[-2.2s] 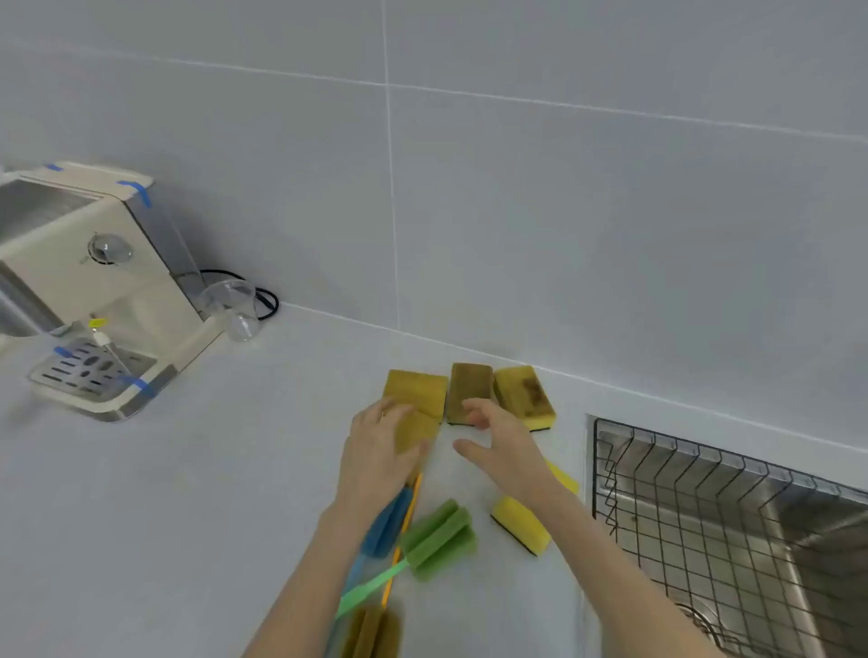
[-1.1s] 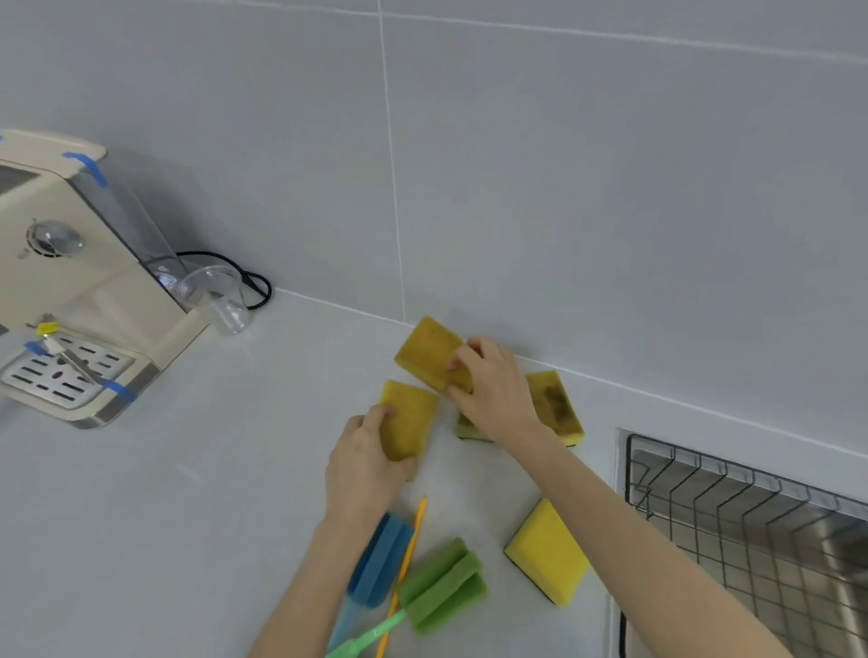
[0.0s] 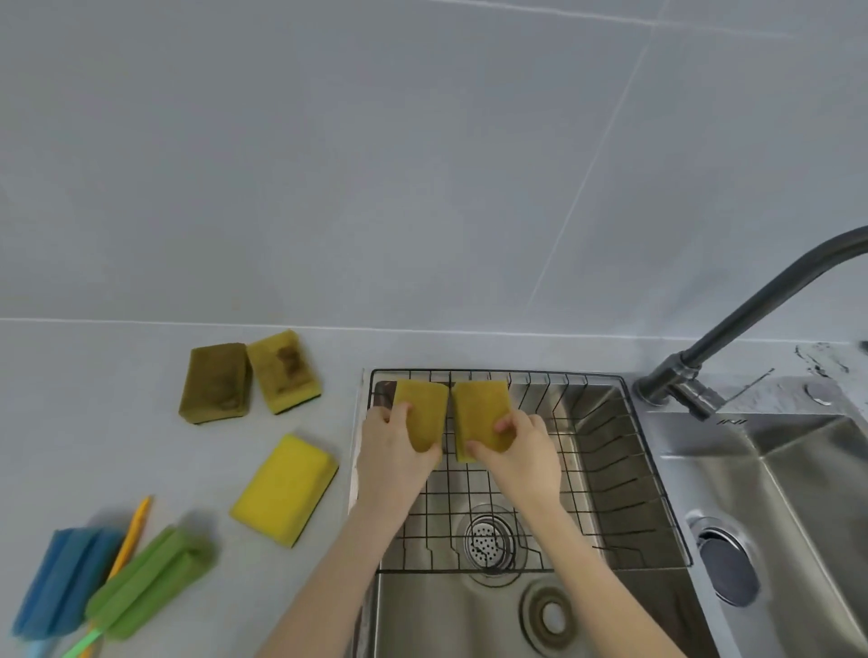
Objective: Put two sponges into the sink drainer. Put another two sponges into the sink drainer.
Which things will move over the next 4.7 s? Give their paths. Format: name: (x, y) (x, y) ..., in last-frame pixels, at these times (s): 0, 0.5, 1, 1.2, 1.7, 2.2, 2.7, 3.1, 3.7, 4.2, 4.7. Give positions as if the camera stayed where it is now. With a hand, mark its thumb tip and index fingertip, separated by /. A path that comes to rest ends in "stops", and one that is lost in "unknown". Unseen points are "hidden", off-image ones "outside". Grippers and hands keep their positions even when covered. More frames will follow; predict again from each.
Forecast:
yellow sponge: (420, 415) (421, 420) (419, 421) (418, 424) (417, 425) (416, 426) (414, 435) stops
yellow sponge: (483, 417) (466, 425) (464, 425) (463, 427) (463, 427) (461, 425) (462, 432) (462, 432) (462, 432) (462, 432) hidden
dirty brown sponge: (216, 383) (216, 383) (216, 383) (216, 383) (216, 383) (216, 383) (216, 383) (219, 376) (220, 380) (229, 375) (345, 366)
stained yellow sponge: (283, 370) (283, 370) (283, 370) (283, 370) (283, 370) (283, 370) (283, 370) (278, 368) (285, 370) (298, 368) (410, 364)
left hand: (441, 441)/(411, 402) (441, 437)/(419, 423) (444, 440)/(429, 427) (440, 445)/(428, 432) (432, 452)/(428, 433) (441, 454)/(437, 456) (329, 426)/(336, 404) (235, 399)/(211, 355) (239, 402)/(213, 380) (247, 401)/(223, 379) (369, 403)/(347, 373)
right hand: (464, 444)/(495, 430) (449, 448)/(476, 437) (446, 451)/(471, 436) (444, 451)/(470, 436) (442, 451)/(469, 436) (449, 448)/(469, 441) (356, 422)/(361, 374) (265, 402)/(278, 348) (268, 401)/(280, 366) (279, 396)/(293, 363) (389, 399)/(407, 365)

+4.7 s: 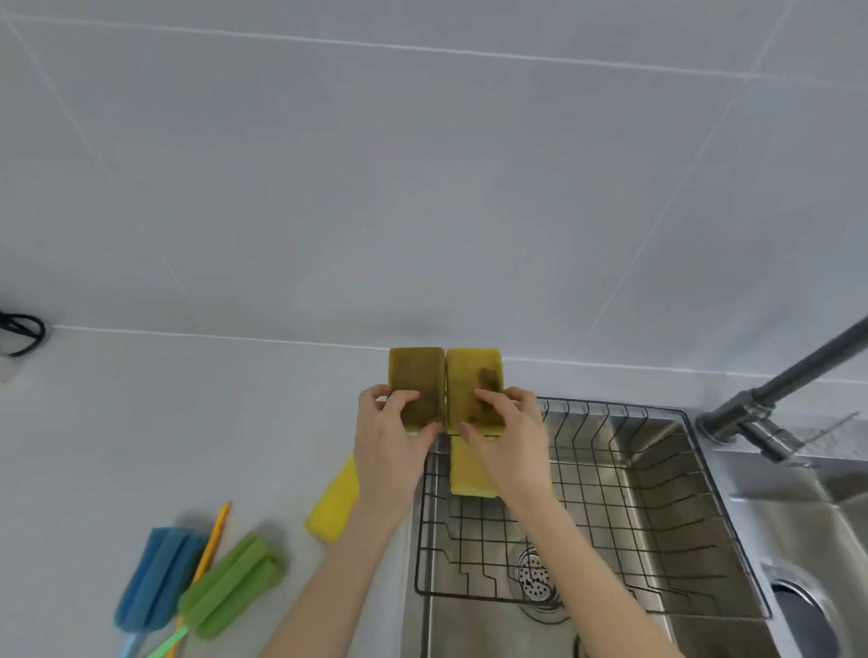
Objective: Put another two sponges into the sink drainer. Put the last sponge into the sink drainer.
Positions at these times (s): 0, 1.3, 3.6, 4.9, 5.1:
dirty brown sponge: (416, 388) (477, 444) stops
stained yellow sponge: (475, 388) (525, 447) hidden (526, 450) (526, 450)
bright yellow sponge: (336, 502) (336, 502) (486, 448) (567, 462) (566, 461)
left hand: (439, 425)/(418, 395) (498, 477)/(480, 452) (447, 523)/(433, 480) (436, 514)/(434, 508) (441, 514)/(435, 500)
right hand: (458, 423)/(474, 389) (510, 481)/(525, 453) (474, 489)/(501, 409) (573, 497)/(556, 436) (571, 495)/(557, 436)

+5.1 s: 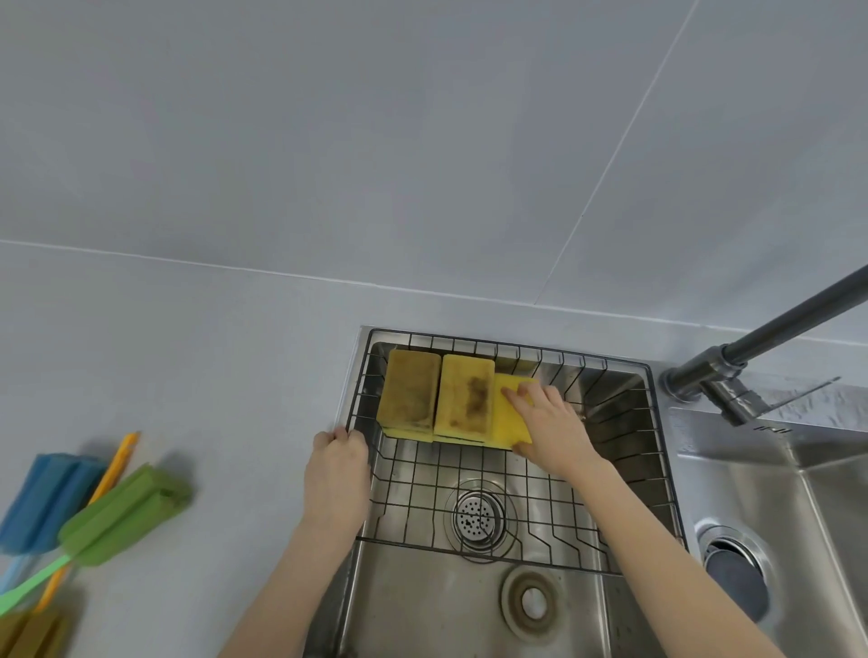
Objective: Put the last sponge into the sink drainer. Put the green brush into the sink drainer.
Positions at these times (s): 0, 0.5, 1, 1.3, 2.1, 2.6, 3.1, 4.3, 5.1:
green sponge brush: (75, 554) (75, 554) (75, 554) (75, 554) (136, 513) (427, 479) (521, 466) (519, 465) (520, 484)
left hand: (362, 457)/(359, 442) (372, 466)/(359, 425) (158, 594)/(190, 567) outside outside (320, 484)/(338, 458) (439, 462)/(452, 444) (419, 502)/(435, 492) (433, 471)/(438, 475)
right hand: (511, 444)/(505, 384) (455, 405)/(447, 383) (202, 530)/(190, 474) (127, 535)/(79, 470) (200, 512)/(197, 461) (479, 512)/(487, 467) (579, 493)/(586, 461) (571, 482)/(577, 458) (577, 504)/(584, 479)

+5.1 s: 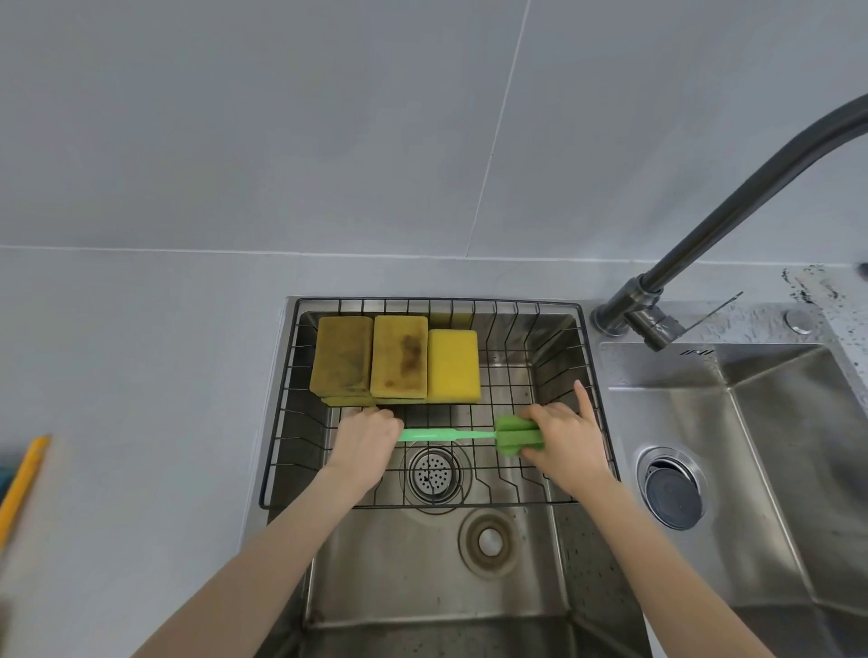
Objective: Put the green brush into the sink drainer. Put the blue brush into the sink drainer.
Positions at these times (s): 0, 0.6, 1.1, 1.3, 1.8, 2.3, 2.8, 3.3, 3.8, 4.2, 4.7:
blue sponge brush: (5, 482) (5, 482) (5, 482) (5, 482) outside outside (269, 437) (457, 446) (388, 364) (375, 419) (404, 423)
left hand: (379, 433)/(385, 437) (386, 429)/(388, 405) (102, 513)/(89, 470) outside outside outside (173, 475)/(188, 466) (399, 443)/(414, 431) (409, 428)/(415, 412) (430, 444)/(425, 434) (351, 427)/(361, 397)
right hand: (519, 445)/(525, 421) (514, 444)/(507, 376) (276, 496)/(264, 471) (140, 507)/(116, 487) outside outside (301, 450)/(302, 397) (493, 470)/(509, 426) (464, 454)/(474, 407) (449, 454)/(443, 427) (484, 424)/(472, 418)

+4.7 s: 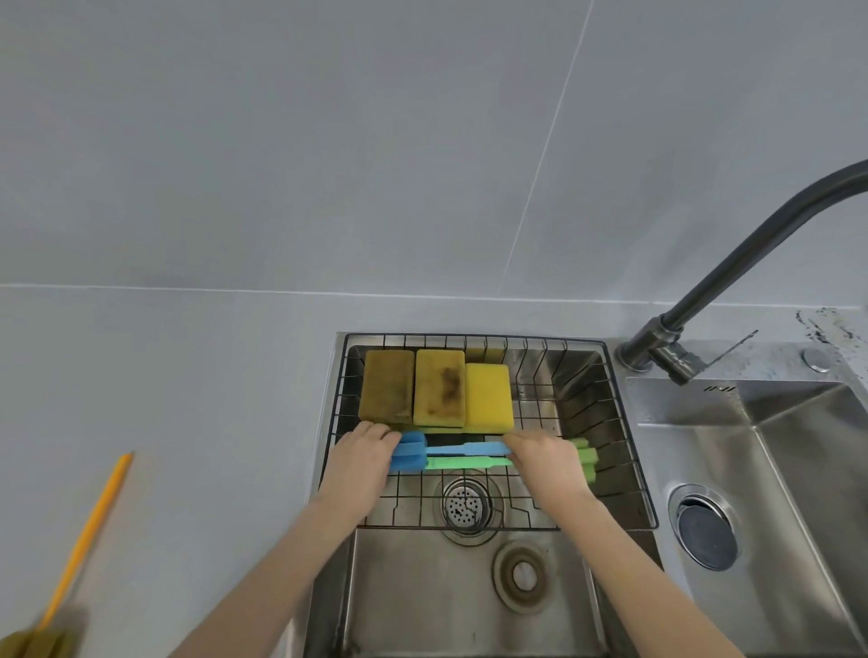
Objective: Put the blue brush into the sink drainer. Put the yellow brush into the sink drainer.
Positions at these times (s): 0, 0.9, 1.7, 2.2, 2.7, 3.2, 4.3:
yellow sponge brush: (65, 581) (65, 581) (65, 581) (62, 606) (80, 594) (254, 530) (475, 461)
left hand: (396, 452)/(404, 424) (395, 455)/(395, 438) (275, 507)/(273, 456) (42, 524)/(80, 508) (60, 534)/(93, 521) (176, 522)/(195, 508) (416, 470)/(423, 454)
right hand: (519, 453)/(507, 447) (515, 471)/(508, 456) (330, 492)/(320, 470) outside/(51, 612) outside/(44, 632) (265, 565)/(261, 526) (518, 478)/(524, 406)

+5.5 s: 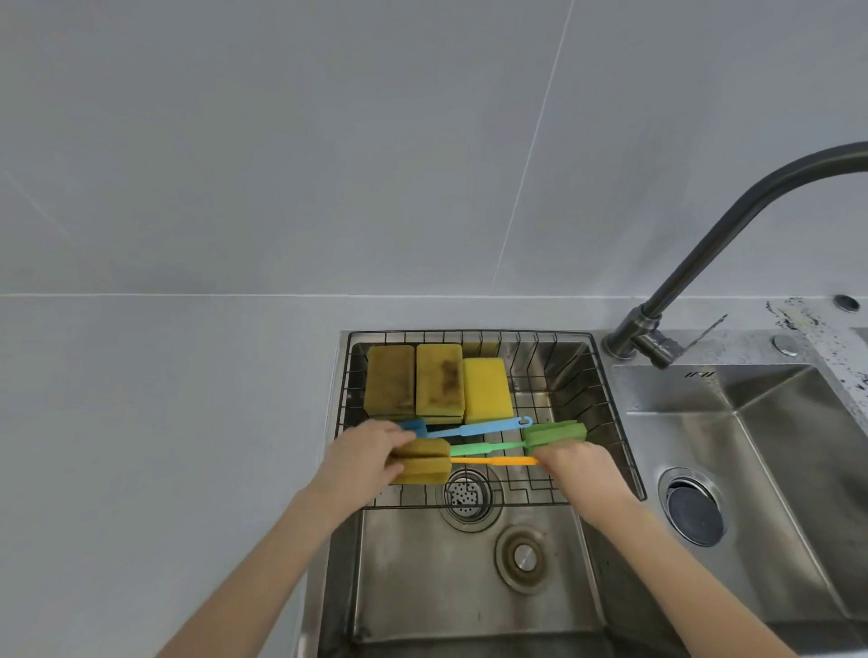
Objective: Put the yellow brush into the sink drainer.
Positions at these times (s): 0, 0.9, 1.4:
yellow sponge brush: (464, 460) (459, 478) (462, 478)
left hand: (408, 460)/(419, 424) (410, 465)/(413, 449) (424, 509)/(424, 471)
right hand: (560, 463)/(541, 460) (529, 469)/(520, 472) (493, 514)/(484, 477)

